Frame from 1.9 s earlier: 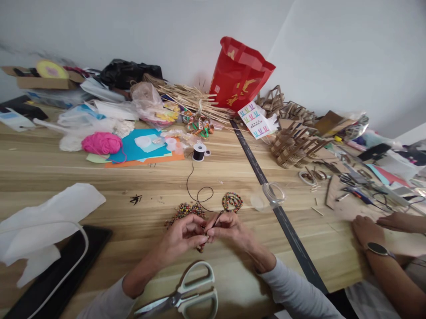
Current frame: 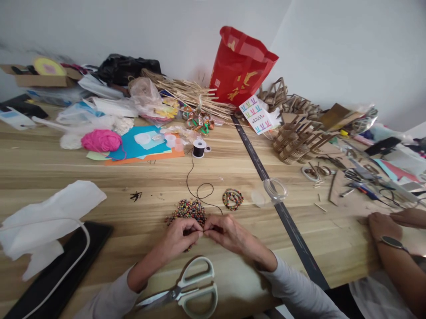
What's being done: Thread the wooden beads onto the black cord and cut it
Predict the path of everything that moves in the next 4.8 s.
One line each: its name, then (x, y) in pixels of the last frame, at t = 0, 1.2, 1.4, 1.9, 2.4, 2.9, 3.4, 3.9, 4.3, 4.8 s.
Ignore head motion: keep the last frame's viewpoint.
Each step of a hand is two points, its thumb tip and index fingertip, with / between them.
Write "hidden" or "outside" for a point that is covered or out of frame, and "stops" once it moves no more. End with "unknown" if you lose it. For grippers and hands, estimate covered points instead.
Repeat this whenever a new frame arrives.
black cord strung with colored wooden beads: (195, 242) (192, 242) (191, 241) (192, 244) (189, 246) stops
left hand: (203, 234)/(201, 239) (182, 235)/(178, 242) (181, 232)/(181, 238) (174, 239)/(172, 247) (172, 237)/(169, 241) (185, 232)/(184, 200) (193, 231)/(194, 199) (193, 233)/(194, 198) (192, 237)/(195, 200) (193, 231)/(196, 200)
right hand: (206, 234)/(205, 236) (210, 234)/(208, 239) (207, 236)/(206, 239) (211, 242)/(211, 245) unknown

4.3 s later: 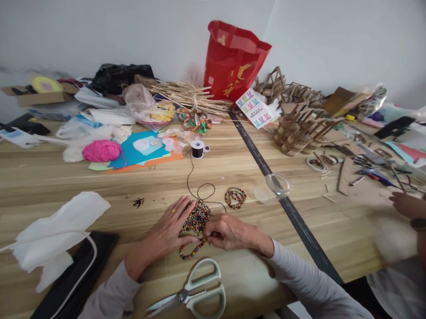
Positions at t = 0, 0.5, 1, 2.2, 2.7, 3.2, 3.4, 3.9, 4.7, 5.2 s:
left hand: (196, 240)/(196, 202) (197, 234)/(197, 202) (198, 236)/(200, 204) (194, 252)/(193, 260) (193, 256)/(191, 264) (195, 240)/(201, 245) (194, 240)/(202, 244) (195, 243)/(198, 250) (196, 243)/(198, 251) (194, 241)/(199, 248)

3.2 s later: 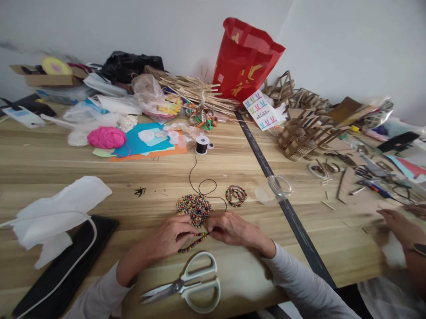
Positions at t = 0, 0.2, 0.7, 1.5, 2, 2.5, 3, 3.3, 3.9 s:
left hand: (194, 232)/(199, 237) (194, 232)/(200, 237) (194, 235)/(196, 243) (195, 235)/(196, 243) (193, 233)/(197, 240) (187, 230)/(198, 237) (186, 232)/(195, 238) (185, 231)/(195, 237) (184, 233)/(190, 240)

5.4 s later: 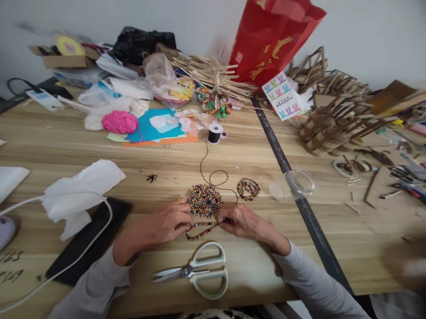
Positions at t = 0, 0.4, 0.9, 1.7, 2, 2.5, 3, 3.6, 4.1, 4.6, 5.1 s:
black cord strung with colored wooden beads: (201, 230) (201, 231) (201, 231) (201, 230) (201, 230) (202, 230) (203, 229) (204, 229) (206, 228) (208, 227) (209, 226)
left hand: (190, 224)/(189, 232) (190, 225)/(189, 233) (189, 225)/(189, 234) (185, 228)/(186, 237) (187, 233)/(187, 240) (189, 234)/(189, 241) (190, 236)/(188, 243) (194, 237)/(189, 244) (197, 236)/(192, 243) (208, 238)/(201, 241) (208, 237)/(201, 239)

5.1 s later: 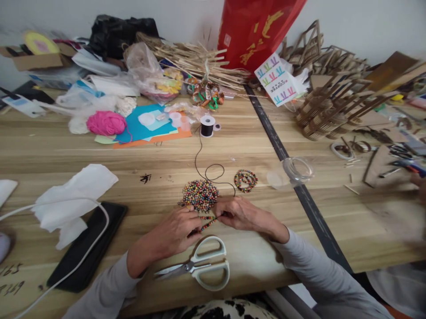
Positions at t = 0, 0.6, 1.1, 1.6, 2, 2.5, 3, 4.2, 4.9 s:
black cord strung with colored wooden beads: (207, 222) (209, 221) (210, 221) (211, 219) (211, 218) (212, 218) (212, 215) (207, 212) (207, 214)
left hand: (206, 233)/(200, 236) (208, 227)/(204, 232) (209, 228)/(203, 231) (210, 226)/(205, 231) (211, 225)/(205, 228) (213, 224)/(207, 229) (214, 225)/(211, 229) (205, 217)/(204, 224) (205, 219)/(202, 225)
right hand: (221, 216)/(222, 221) (221, 217)/(222, 221) (222, 216)/(223, 221) (222, 215)/(223, 221) (222, 216)/(222, 221) (223, 215)/(223, 221) (222, 215)/(223, 221) (218, 211)/(213, 205) (226, 190)/(225, 190)

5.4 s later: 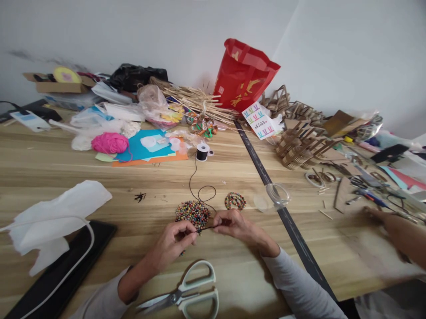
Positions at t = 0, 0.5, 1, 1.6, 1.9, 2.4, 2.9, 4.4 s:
black cord strung with colored wooden beads: (198, 233) (198, 236) (196, 241) (197, 239) (197, 238) (201, 235) (211, 231) (215, 251)
left hand: (197, 235)/(193, 243) (198, 241)/(196, 244) (199, 247)/(194, 250) (200, 244)/(197, 245) (200, 241)/(196, 239) (200, 239)/(206, 232) (192, 234)/(201, 234) (198, 245)/(206, 229)
right hand: (212, 231)/(215, 231) (218, 221)/(221, 223) (215, 223)/(220, 226) (217, 223)/(220, 225) (219, 224)/(222, 226) (232, 231)/(233, 234) (238, 226)/(238, 229) (222, 217)/(220, 210)

